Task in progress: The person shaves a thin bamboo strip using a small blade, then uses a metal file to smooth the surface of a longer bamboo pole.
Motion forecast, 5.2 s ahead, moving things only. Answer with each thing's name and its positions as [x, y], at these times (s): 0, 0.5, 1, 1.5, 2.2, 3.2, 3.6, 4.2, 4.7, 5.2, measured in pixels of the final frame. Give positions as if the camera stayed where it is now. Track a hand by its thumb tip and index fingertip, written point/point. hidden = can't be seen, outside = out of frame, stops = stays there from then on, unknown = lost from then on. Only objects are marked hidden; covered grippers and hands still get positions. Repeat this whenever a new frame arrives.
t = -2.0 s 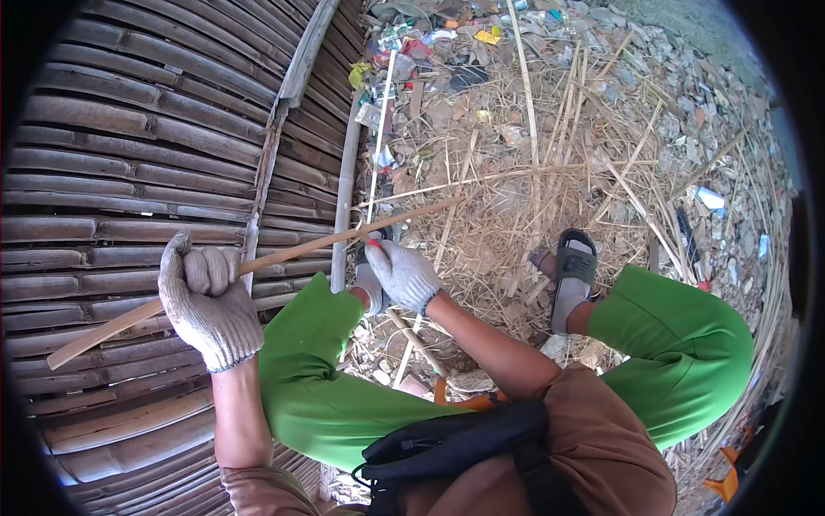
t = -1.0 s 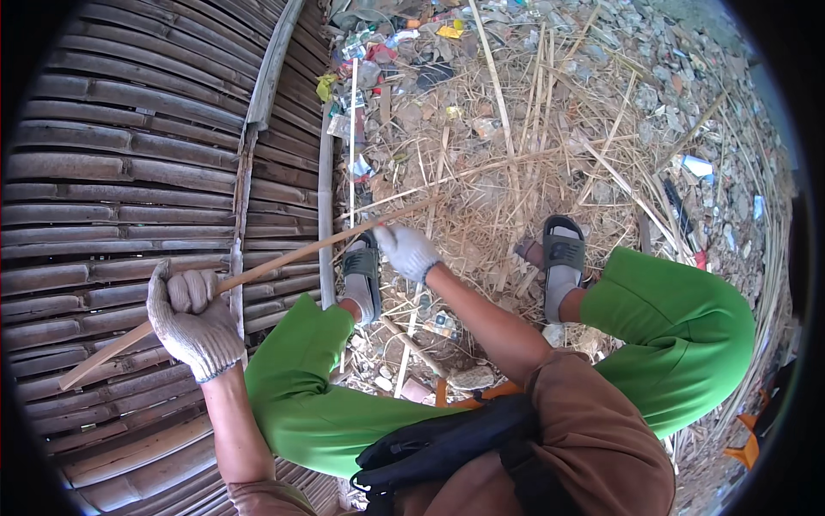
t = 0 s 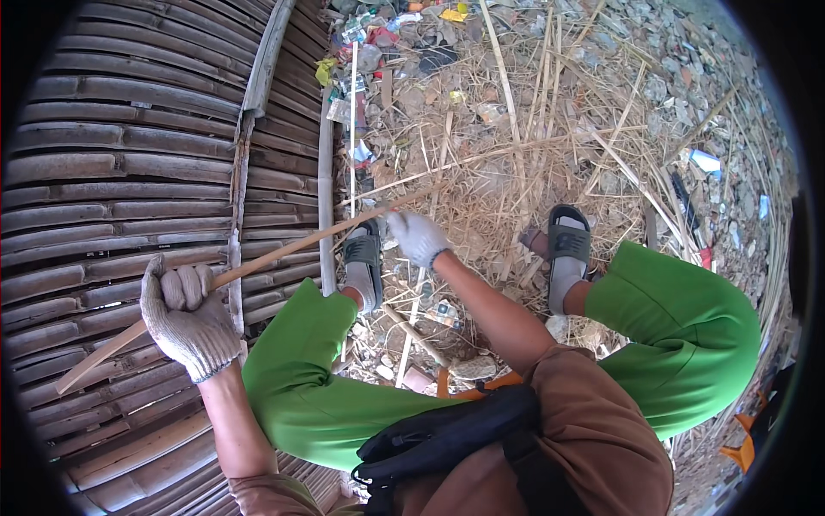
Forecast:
thin bamboo strip: [297, 245] [303, 231] [296, 236] [293, 245] [304, 234] [307, 232] [313, 228] [314, 230] [265, 277] [222, 352]
red-handled knife: [389, 213] [436, 198] [404, 201] [397, 202] [404, 209] [420, 200] [414, 204] [446, 192] [414, 200] [286, 269]
left hand: [148, 267]/[160, 273] [146, 261]/[156, 249] [147, 259]/[159, 271] [152, 268]/[164, 284] [151, 265]/[162, 276] [144, 271]/[160, 265] [147, 276]/[163, 266] [145, 280]/[163, 277] [116, 308]/[117, 253] [131, 342]/[159, 321]
right hand: [389, 212]/[395, 228] [426, 201]/[435, 219] [400, 206]/[409, 219] [395, 202]/[401, 213] [406, 208]/[413, 225] [419, 197]/[424, 214] [416, 199]/[421, 220] [446, 191]/[452, 207] [410, 205]/[422, 205] [290, 290]/[300, 272]

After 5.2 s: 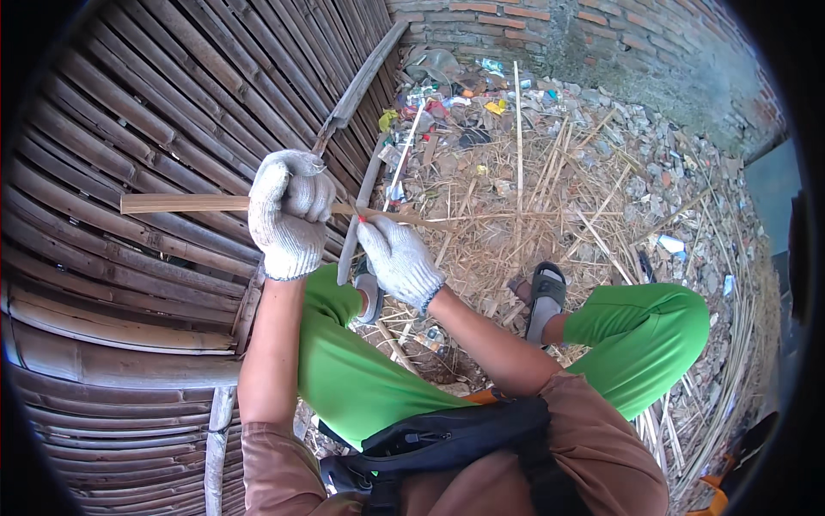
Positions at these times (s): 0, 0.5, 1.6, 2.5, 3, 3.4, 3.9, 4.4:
thin bamboo strip: [346, 209] [353, 220] [369, 220] [383, 214] [380, 220] [383, 216] [389, 217] [385, 210]
red-handled knife: [362, 218] [371, 230] [376, 234] [390, 240] [428, 242] [437, 241] [439, 241] [446, 238]
left hand: [271, 167]/[307, 168] [274, 202]/[303, 201] [276, 209]/[301, 211] [269, 210]/[291, 218] [272, 226]/[293, 226] [266, 219]/[285, 223] [267, 222]/[280, 230] [258, 195]/[280, 189]
right hand: [365, 229]/[365, 229] [375, 238]/[372, 243] [379, 237]/[385, 258] [390, 242]/[395, 260] [422, 241]/[425, 259] [432, 235]/[435, 259] [435, 241]/[442, 262] [445, 236]/[447, 251]

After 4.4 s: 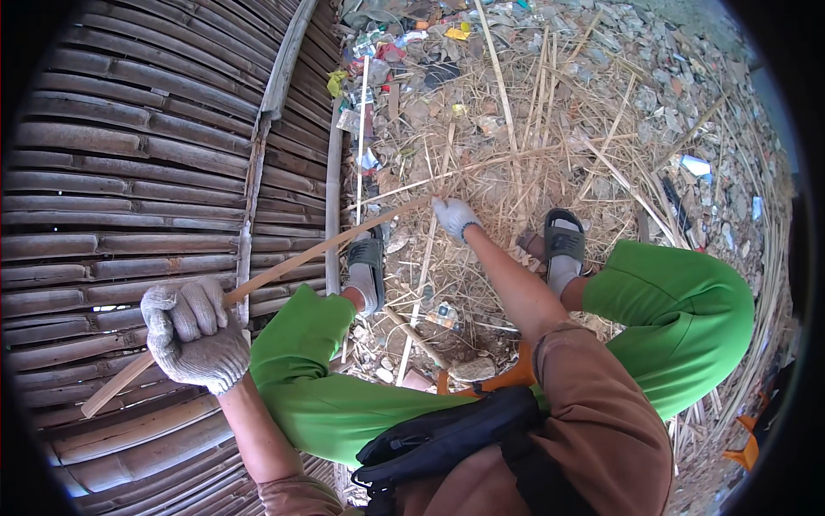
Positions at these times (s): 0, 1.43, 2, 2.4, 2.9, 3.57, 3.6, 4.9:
thin bamboo strip: [307, 255] [238, 66] [351, 55] [387, 39] [384, 26] [345, 32] [349, 28] [431, 244]
red-handled knife: [437, 197] outside [546, 14] [597, 11] outside outside outside [476, 19]
left hand: [156, 318]/[170, 304] [69, 176]/[79, 186] [194, 114]/[205, 107] [182, 127]/[189, 110] [169, 149]/[173, 111] [156, 210]/[147, 161] [156, 211]/[146, 163] [408, 267]/[408, 182]
right hand: [434, 197]/[442, 209] [416, 15]/outside [545, 32]/[532, 10] [591, 24]/[588, 5] [601, 17]/[603, 3] outside outside [490, 25]/[470, 10]

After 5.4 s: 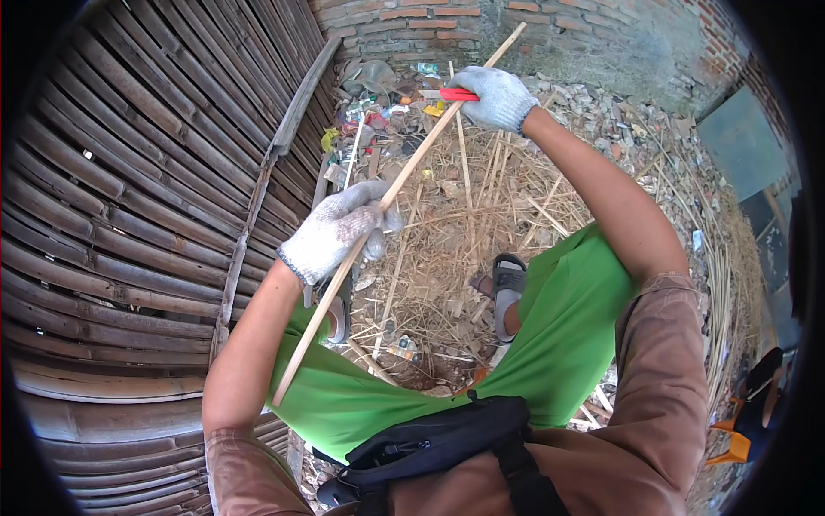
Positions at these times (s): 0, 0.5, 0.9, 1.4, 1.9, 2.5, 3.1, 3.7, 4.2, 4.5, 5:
thin bamboo strip: [391, 196] [406, 230] [384, 250] [364, 275] [373, 259] [368, 238] [379, 234] [379, 238] [372, 241] [362, 241] [370, 252]
red-handled knife: [454, 94] [429, 142] [404, 165] [412, 147] [422, 146] [418, 123] [433, 110] [478, 86] [413, 153] [410, 124] [475, 78]
left hand: [378, 214]/[387, 188] [422, 209]/[427, 208] [400, 193]/[411, 198] [385, 191]/[394, 207] [391, 211]/[400, 231] [380, 202]/[391, 222] [381, 234]/[392, 257] [377, 246]/[391, 269] [369, 244]/[386, 270] [359, 232]/[378, 258] [357, 265]/[377, 293]
right hand: [464, 101]/[456, 87] [439, 145]/[430, 132] [404, 182]/[387, 152] [408, 162]/[436, 152] [419, 161]/[445, 151] [420, 141]/[434, 124] [425, 124]/[448, 121] [472, 94]/[484, 101] [413, 165]/[435, 153] [411, 141]/[430, 126] [469, 85]/[486, 89]

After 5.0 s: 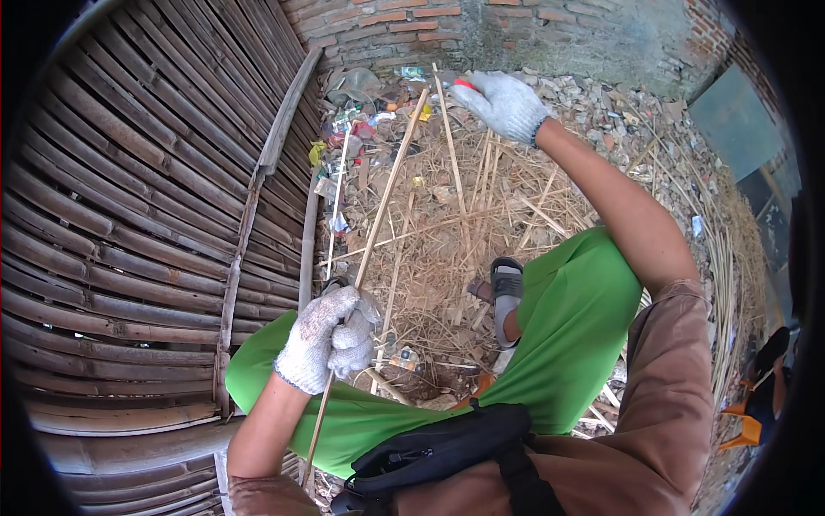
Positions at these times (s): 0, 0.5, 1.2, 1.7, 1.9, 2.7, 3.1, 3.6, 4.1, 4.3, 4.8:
thin bamboo strip: [360, 277] [362, 272] [360, 270] [361, 278] [360, 286] [366, 292] [360, 292] [361, 290] [350, 286] stops
red-handled knife: [460, 84] [398, 182] [412, 135] [393, 179] [379, 243] [404, 199] [421, 127] [420, 133] [386, 201] [394, 155] [396, 149]
left hand: [347, 292]/[369, 319] [345, 285]/[367, 309] [365, 290]/[377, 275] [365, 286]/[377, 273] [369, 288]/[363, 270] [371, 301]/[366, 280] [365, 304]/[359, 283] [366, 299]/[376, 298] [356, 289]/[366, 288] [353, 289]/[367, 293] [358, 297]/[364, 299]
right hand: [455, 91]/[474, 94] [401, 201]/[418, 183] [412, 150]/[416, 142] [394, 191]/[410, 182] [383, 257]/[401, 241] [405, 203]/[435, 200] [417, 142]/[445, 141] [418, 143]/[441, 150] [386, 219]/[409, 202] [393, 177]/[420, 166] [395, 165]/[415, 150]

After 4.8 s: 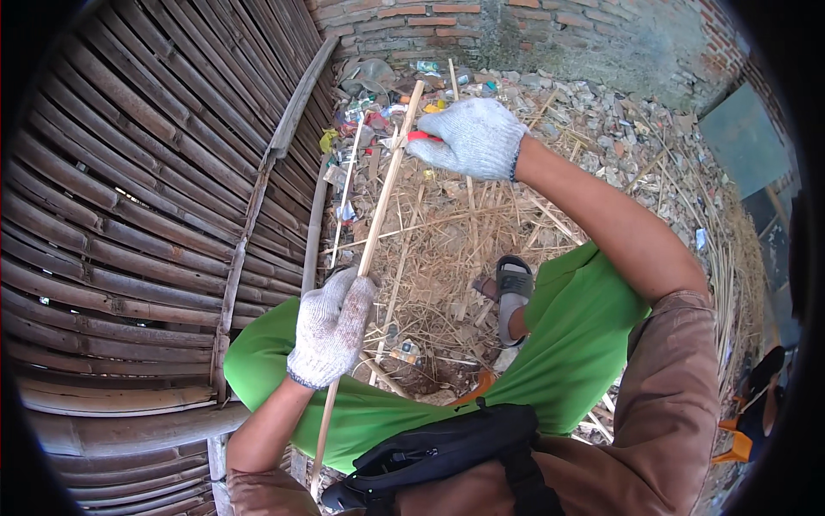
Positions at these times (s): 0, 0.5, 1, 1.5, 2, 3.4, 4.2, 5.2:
thin bamboo strip: [361, 277] [363, 288] [376, 309] [379, 290] [369, 298] [357, 313] [359, 318] [358, 324]
red-handled knife: [414, 137] [416, 160] [534, 47] [461, 80] [412, 101] [417, 151] [421, 121] [394, 209]
left hand: [370, 283]/[374, 286] [372, 285]/[377, 292] [372, 317]/[378, 327] [380, 293]/[390, 305] [386, 241]/[398, 250] [371, 263]/[384, 273] [374, 274]/[384, 279] [373, 279]/[377, 282]
right hand: [412, 152]/[433, 140] [419, 169]/[437, 156] [522, 54]/[543, 72] [444, 89]/[461, 107] [408, 120]/[428, 119] [417, 158]/[438, 157] [411, 130]/[446, 134] [399, 227]/[418, 210]

